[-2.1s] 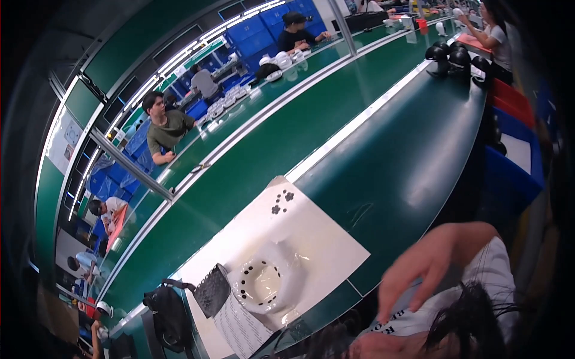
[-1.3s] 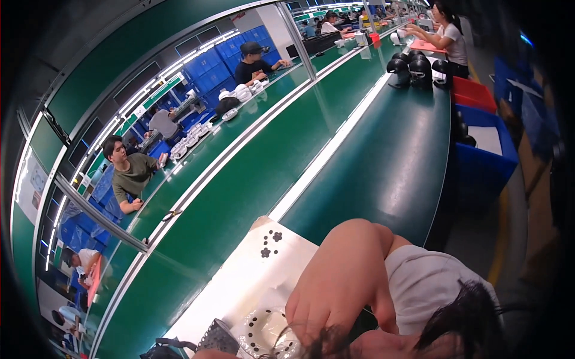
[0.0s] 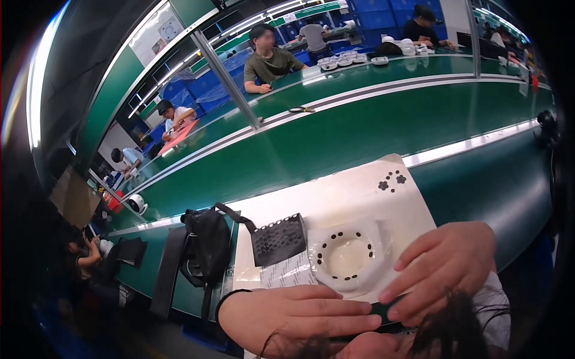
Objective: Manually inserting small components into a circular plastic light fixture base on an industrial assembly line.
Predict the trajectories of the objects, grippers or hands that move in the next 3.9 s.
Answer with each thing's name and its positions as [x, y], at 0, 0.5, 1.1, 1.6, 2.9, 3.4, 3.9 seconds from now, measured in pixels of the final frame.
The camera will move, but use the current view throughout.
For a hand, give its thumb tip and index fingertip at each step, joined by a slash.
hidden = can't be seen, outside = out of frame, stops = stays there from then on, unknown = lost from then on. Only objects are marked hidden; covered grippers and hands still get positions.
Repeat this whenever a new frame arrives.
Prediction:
left hand: [279, 330]/[293, 299] [288, 319]/[309, 287] [294, 320]/[319, 288] [298, 322]/[325, 292] [305, 325]/[339, 298] [310, 325]/[348, 300] [316, 325]/[355, 302]
right hand: [428, 315]/[407, 319] [428, 317]/[402, 322] [419, 328]/[397, 327] [427, 329]/[395, 327] [445, 330]/[406, 336] [441, 323]/[405, 330] [444, 322]/[410, 330]

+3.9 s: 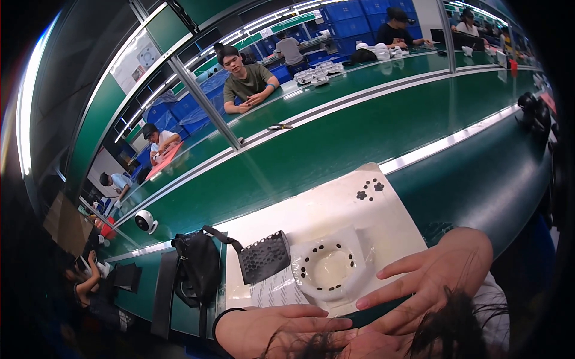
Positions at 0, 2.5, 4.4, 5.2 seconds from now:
right hand: [426, 323]/[390, 334] [364, 299]/[330, 277] [342, 279]/[322, 256] [344, 279]/[313, 253]

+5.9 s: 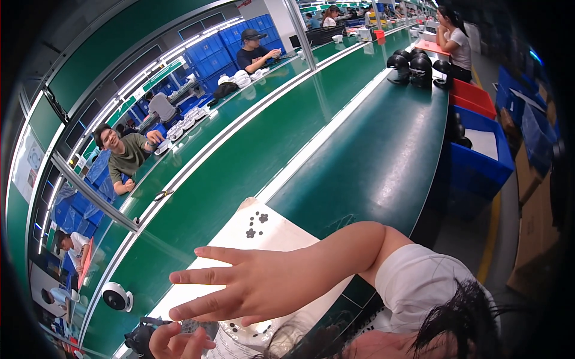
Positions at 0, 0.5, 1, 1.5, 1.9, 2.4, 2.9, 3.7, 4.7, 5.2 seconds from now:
left hand: outside/[196, 325] [228, 352]/[190, 313] [192, 332]/[212, 316] unknown
right hand: [248, 327]/[200, 323] [248, 331]/[199, 316] [247, 327]/[204, 314] [248, 330]/[203, 319] [251, 331]/[202, 319] [253, 332]/[206, 321] [246, 328]/[200, 311] [250, 333]/[203, 315] [247, 322]/[200, 309] [264, 333]/[222, 326]

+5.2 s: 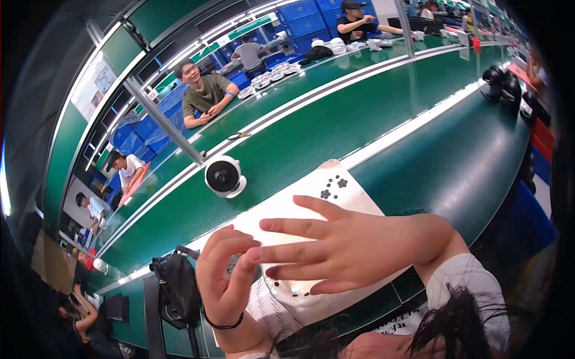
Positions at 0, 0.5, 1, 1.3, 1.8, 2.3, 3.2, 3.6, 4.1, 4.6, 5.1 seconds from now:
left hand: [255, 255]/[252, 245] [281, 267]/[280, 259] [280, 272]/[280, 262] [279, 273]/[279, 263] [260, 266]/[262, 257] [254, 254]/[261, 249] [248, 250]/[251, 242] [248, 254]/[253, 246] [260, 251]/[259, 241] [268, 253]/[273, 242] [270, 253]/[275, 243]
right hand: [319, 293]/[283, 274] [335, 290]/[306, 274] [335, 290]/[307, 275] [334, 293]/[304, 277] [320, 295]/[292, 278] [316, 294]/[287, 278] [319, 293]/[281, 277] [319, 291]/[288, 276] [317, 303]/[306, 288] [321, 296]/[308, 278] [322, 300]/[310, 277]

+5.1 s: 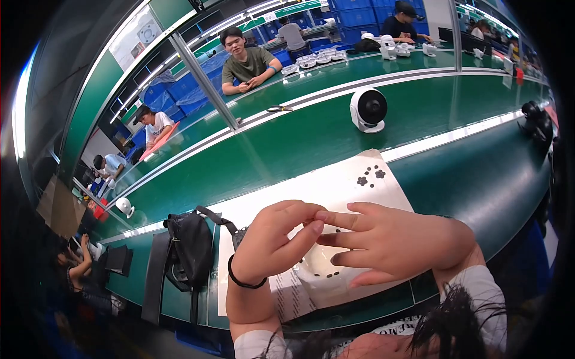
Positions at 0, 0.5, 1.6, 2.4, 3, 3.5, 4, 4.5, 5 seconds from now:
left hand: [318, 224]/[323, 216] [328, 245]/[337, 235] [326, 232]/[331, 220] [325, 236]/[331, 227] [323, 274]/[331, 266] [327, 291]/[340, 274] [338, 274]/[355, 252] [338, 272]/[351, 253] [336, 258]/[336, 247]
right hand: [357, 283]/[349, 258] [370, 291]/[354, 267] [363, 281]/[352, 257] [363, 285]/[351, 261] [366, 310]/[369, 289] [404, 262]/[389, 261] [390, 147]/[385, 212] [391, 143]/[386, 215] [389, 139]/[381, 210]

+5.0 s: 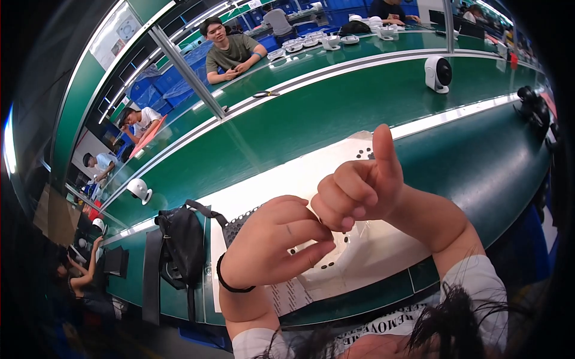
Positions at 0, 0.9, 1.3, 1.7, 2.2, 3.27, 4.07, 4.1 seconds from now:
left hand: [330, 252]/[329, 241] [326, 214]/[320, 211] [326, 211]/[319, 208] [323, 214]/[333, 197] [321, 212]/[336, 196] [324, 213]/[334, 201] [323, 211]/[329, 200] [322, 211]/[329, 201]
right hand: [385, 119]/[379, 199] [382, 118]/[381, 189] [377, 119]/[379, 187] [375, 121]/[378, 186] [378, 121]/[377, 186] [376, 122]/[376, 188] [372, 122]/[369, 188] [372, 122]/[369, 188]

